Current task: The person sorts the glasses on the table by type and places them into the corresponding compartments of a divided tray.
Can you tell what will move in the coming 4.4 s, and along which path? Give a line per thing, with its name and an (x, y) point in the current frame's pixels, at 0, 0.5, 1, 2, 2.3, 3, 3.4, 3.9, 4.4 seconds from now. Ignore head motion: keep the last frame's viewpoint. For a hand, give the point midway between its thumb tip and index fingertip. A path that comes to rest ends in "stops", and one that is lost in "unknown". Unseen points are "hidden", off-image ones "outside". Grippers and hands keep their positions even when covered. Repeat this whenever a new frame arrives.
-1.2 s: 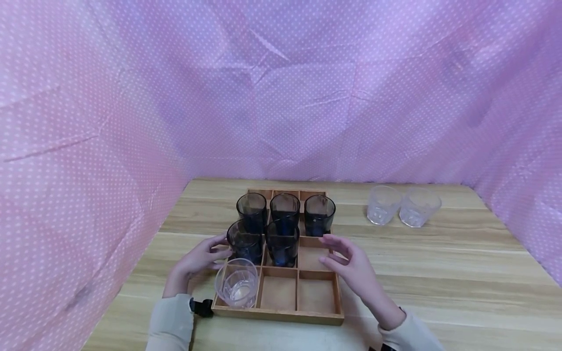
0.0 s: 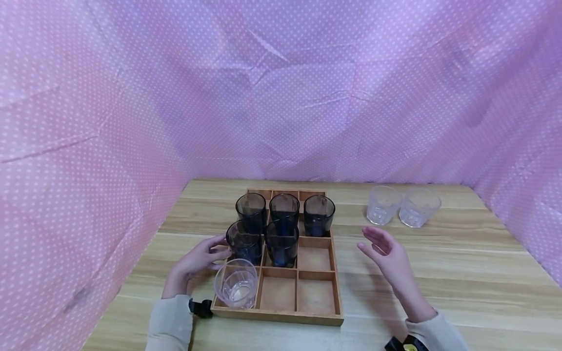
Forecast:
clear glass tumbler: (383, 206) (383, 206) (383, 206) (383, 206) (383, 205) (381, 206) (377, 210) (380, 229) (361, 246)
right hand: (363, 236) (381, 235) (403, 223) (397, 206) (395, 204) (390, 201) (386, 203) (392, 225) (374, 242)

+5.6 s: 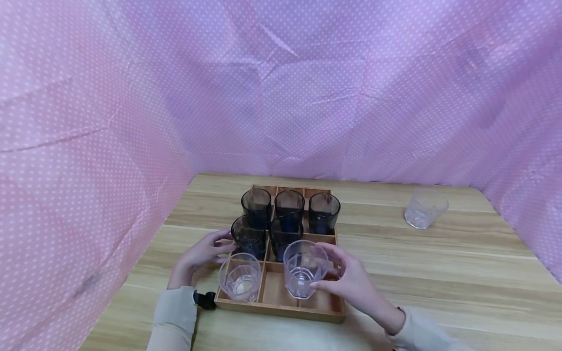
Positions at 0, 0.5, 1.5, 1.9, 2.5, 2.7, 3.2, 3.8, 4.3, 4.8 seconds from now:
clear glass tumbler: (304, 269) (290, 271) (283, 278) stops
right hand: (310, 267) (294, 268) (287, 277) (286, 280) (287, 281) (292, 280) (317, 266) (351, 254) (376, 248) (396, 246)

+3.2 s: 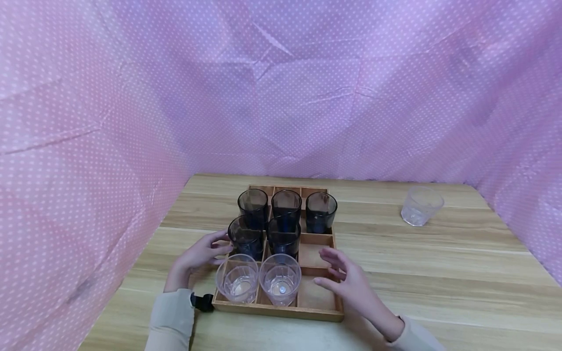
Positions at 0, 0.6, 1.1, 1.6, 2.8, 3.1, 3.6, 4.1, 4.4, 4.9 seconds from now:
right hand: (316, 266) (349, 254) (374, 246) (394, 244) (425, 231) (431, 224) (432, 214) (433, 206) (428, 206) (431, 203)

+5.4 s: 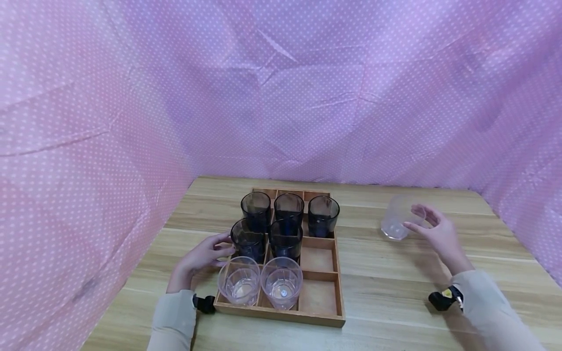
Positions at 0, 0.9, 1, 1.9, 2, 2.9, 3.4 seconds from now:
clear glass tumbler: (401, 218) (374, 237) (371, 240) (337, 270) (333, 273) (327, 285) (326, 289)
right hand: (413, 215) (383, 233) (380, 236) (347, 265) (342, 269) (333, 282) (331, 289)

